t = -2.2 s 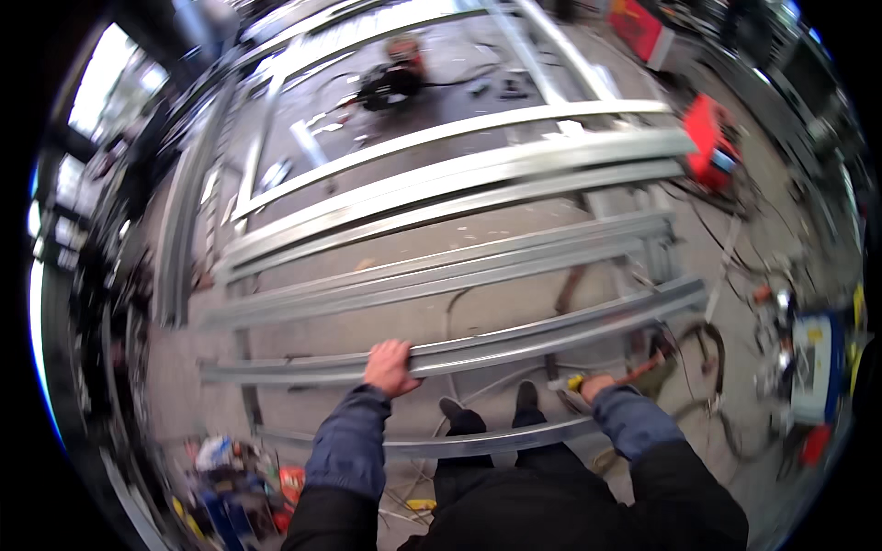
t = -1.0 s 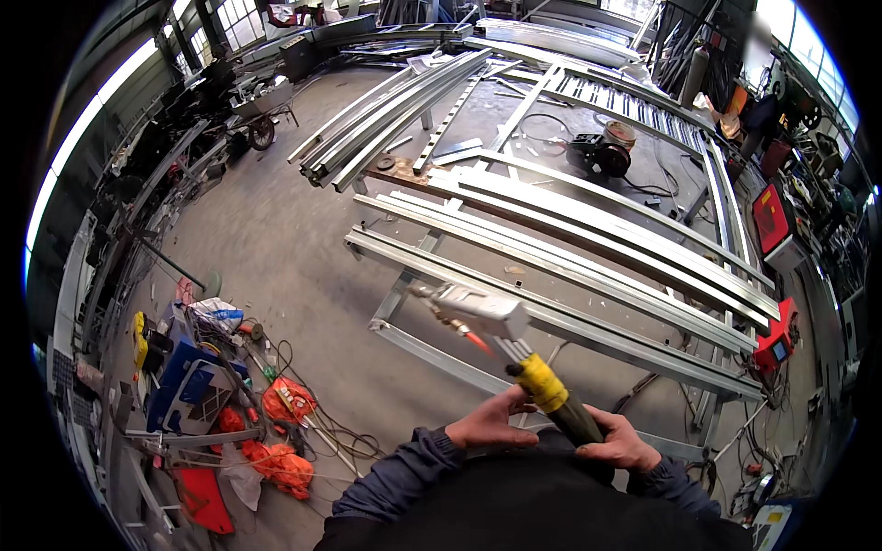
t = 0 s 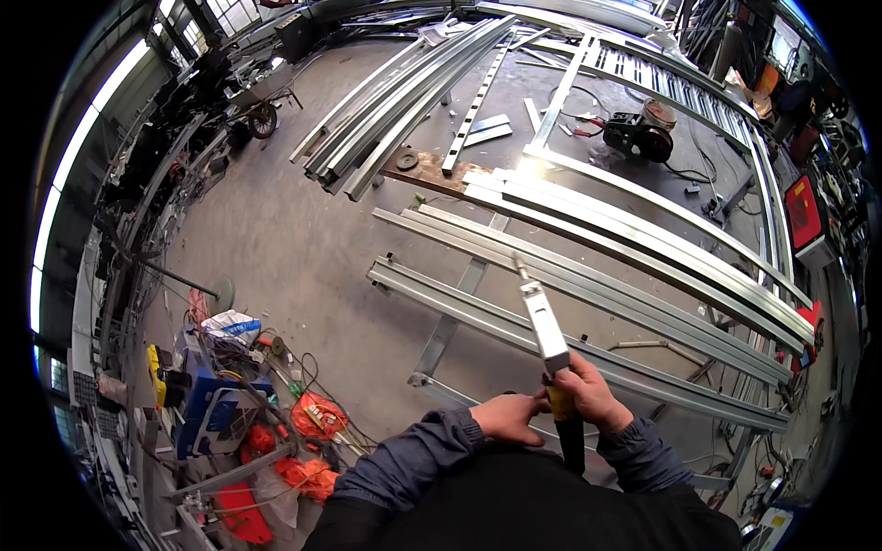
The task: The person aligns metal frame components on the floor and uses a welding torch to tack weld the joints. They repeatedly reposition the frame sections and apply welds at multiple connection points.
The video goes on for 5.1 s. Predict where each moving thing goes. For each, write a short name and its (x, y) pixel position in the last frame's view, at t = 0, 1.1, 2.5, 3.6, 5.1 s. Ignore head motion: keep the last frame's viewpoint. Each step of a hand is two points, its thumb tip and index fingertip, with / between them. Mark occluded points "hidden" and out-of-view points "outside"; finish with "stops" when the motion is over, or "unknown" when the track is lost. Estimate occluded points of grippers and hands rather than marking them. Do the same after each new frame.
silver welding torch with yellow-taped handle: (550, 344) (474, 340) (431, 328) (398, 310) (393, 309)
left hand: (536, 434)/(544, 404) (404, 294)/(405, 289) (457, 307)/(456, 294) (457, 323)/(456, 291) (454, 319)/(449, 291)
right hand: (558, 376)/(546, 365) (465, 363)/(481, 339) (433, 348)/(439, 323) (398, 323)/(410, 311) (394, 321)/(407, 314)

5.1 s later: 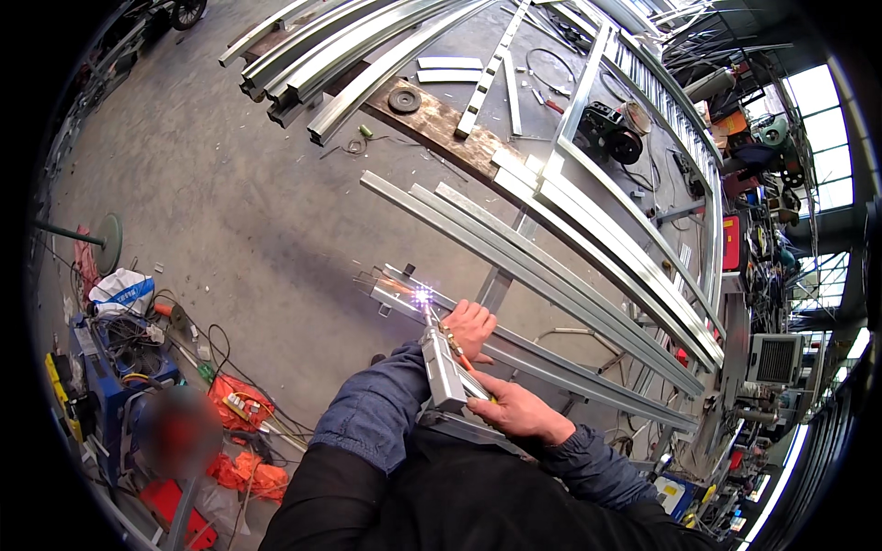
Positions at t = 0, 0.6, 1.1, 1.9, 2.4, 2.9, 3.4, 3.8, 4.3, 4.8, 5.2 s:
silver welding torch with yellow-taped handle: (448, 375) (450, 375) (451, 377) (576, 327) (501, 294) (499, 294) (497, 295) (499, 296) (501, 297) (517, 298) (637, 355)
left hand: (489, 360)/(486, 325) (487, 360)/(486, 324) (487, 360)/(484, 324) (486, 365)/(478, 335) (492, 358)/(491, 330) (488, 362)/(496, 324) (483, 360)/(500, 332) (484, 353)/(510, 340) (484, 356)/(511, 349) (484, 354)/(509, 348) (477, 356)/(508, 339)
right hand: (469, 404)/(464, 377) (471, 406)/(466, 379) (472, 407)/(468, 378) (602, 343)/(581, 361) (522, 301)/(512, 325) (520, 298)/(508, 326) (519, 299)/(505, 323) (521, 300)/(508, 326) (522, 302)/(511, 327) (540, 305)/(525, 329) (651, 371)/(622, 387)

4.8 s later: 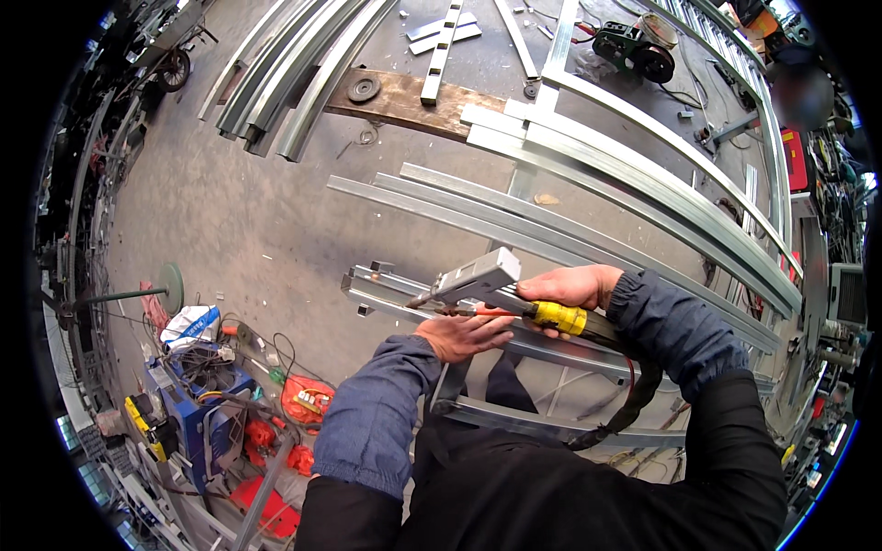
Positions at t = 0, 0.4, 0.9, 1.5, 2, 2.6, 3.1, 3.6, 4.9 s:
silver welding torch with yellow-taped handle: (489, 281) (654, 343) (698, 430) (699, 472) (668, 445) (652, 426) stops
left hand: (484, 341)/(511, 332) (479, 343)/(509, 321) (539, 362)/(545, 313) (634, 407)/(659, 379) (660, 382)/(679, 353) stops
right hand: (517, 287)/(509, 315) (672, 367)/(636, 385) (691, 453)/(685, 439) (694, 500)/(707, 469) (678, 465)/(678, 436) (664, 447)/(664, 419) (662, 444)/(660, 417) (662, 444)/(660, 415) (659, 446)/(657, 422)

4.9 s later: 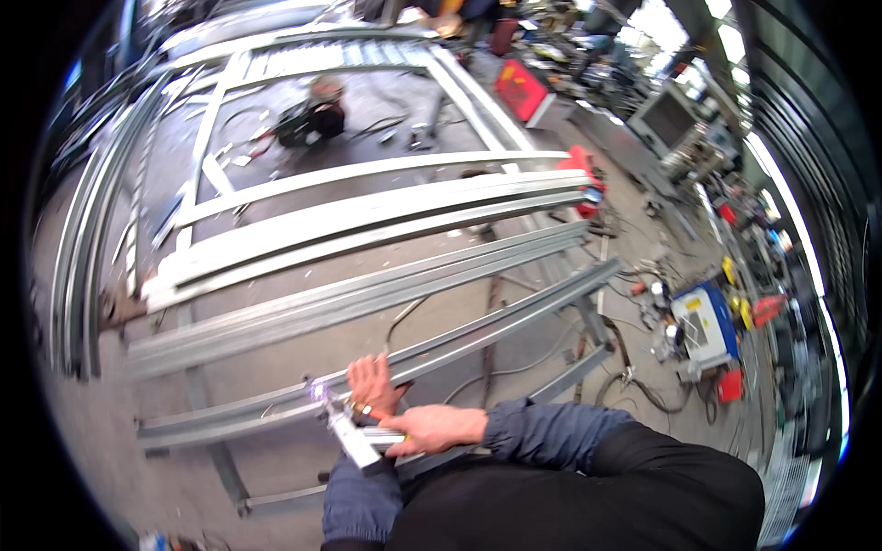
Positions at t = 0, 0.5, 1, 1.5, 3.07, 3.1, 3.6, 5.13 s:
silver welding torch with yellow-taped handle: (360, 439) (358, 440) (363, 434) (479, 397) (354, 345) (354, 344) (355, 344) (369, 334)
left hand: (408, 386)/(383, 356) (398, 391)/(378, 356) (401, 388)/(379, 355) (413, 385)/(389, 352) (428, 380)/(409, 353) (427, 380)/(408, 353) (428, 382)/(408, 355) (423, 387)/(405, 369)
right hand: (392, 454)/(386, 431) (390, 456)/(392, 439) (395, 450)/(389, 434) (500, 420)/(481, 399) (371, 333)/(385, 357) (370, 332)/(385, 357) (371, 333)/(383, 357) (383, 324)/(392, 353)

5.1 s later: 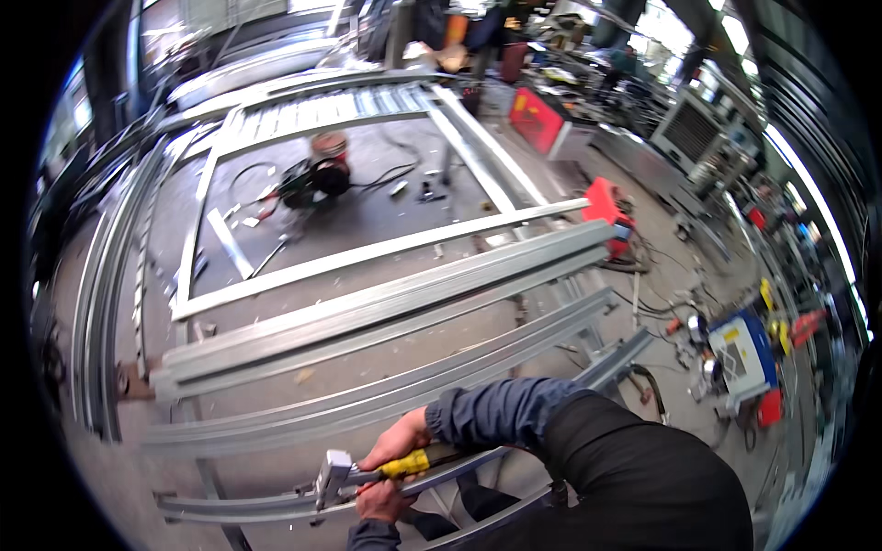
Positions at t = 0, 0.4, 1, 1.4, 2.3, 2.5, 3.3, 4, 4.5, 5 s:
silver welding torch with yellow-taped handle: (343, 477) (401, 466) (524, 504) (532, 529) (534, 550) (545, 540) (585, 510) stops
left hand: (414, 499)/(396, 483) (417, 496)/(393, 479) (411, 489)/(382, 464) (403, 488)/(377, 460) (406, 486)/(377, 457) (406, 487)/(376, 457) (400, 487)/(371, 457) stops
right hand: (355, 469)/(369, 491) (434, 463)/(430, 489) (545, 521)/(529, 507) (549, 548)/(539, 537) outside outside/(554, 543) (602, 525)/(589, 514) (598, 519)/(589, 505) stops

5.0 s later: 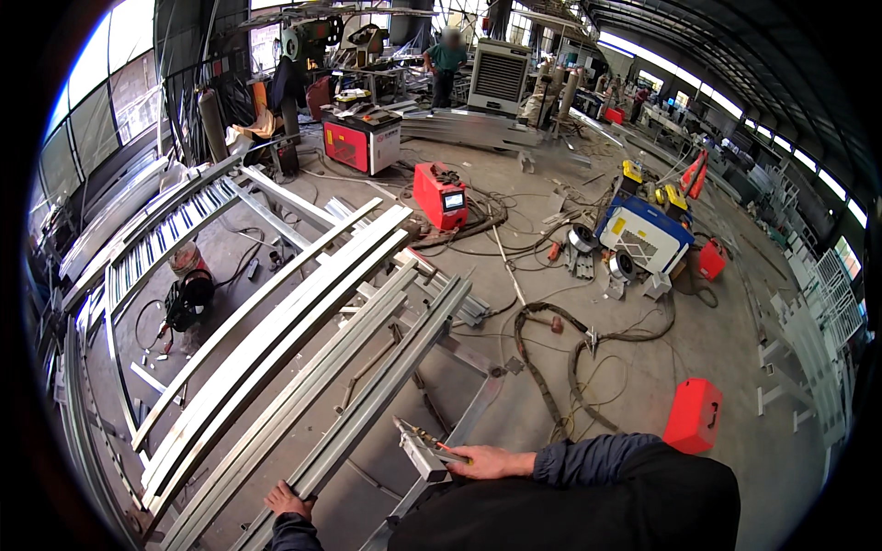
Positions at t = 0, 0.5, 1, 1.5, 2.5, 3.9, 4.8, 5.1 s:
left hand: (315, 500)/(278, 481) (316, 501)/(279, 482) (316, 500)/(279, 481) (316, 501)/(280, 482) (317, 499)/(282, 482) (225, 384)/(204, 367) (350, 477)/(326, 452) (248, 461)/(214, 453)

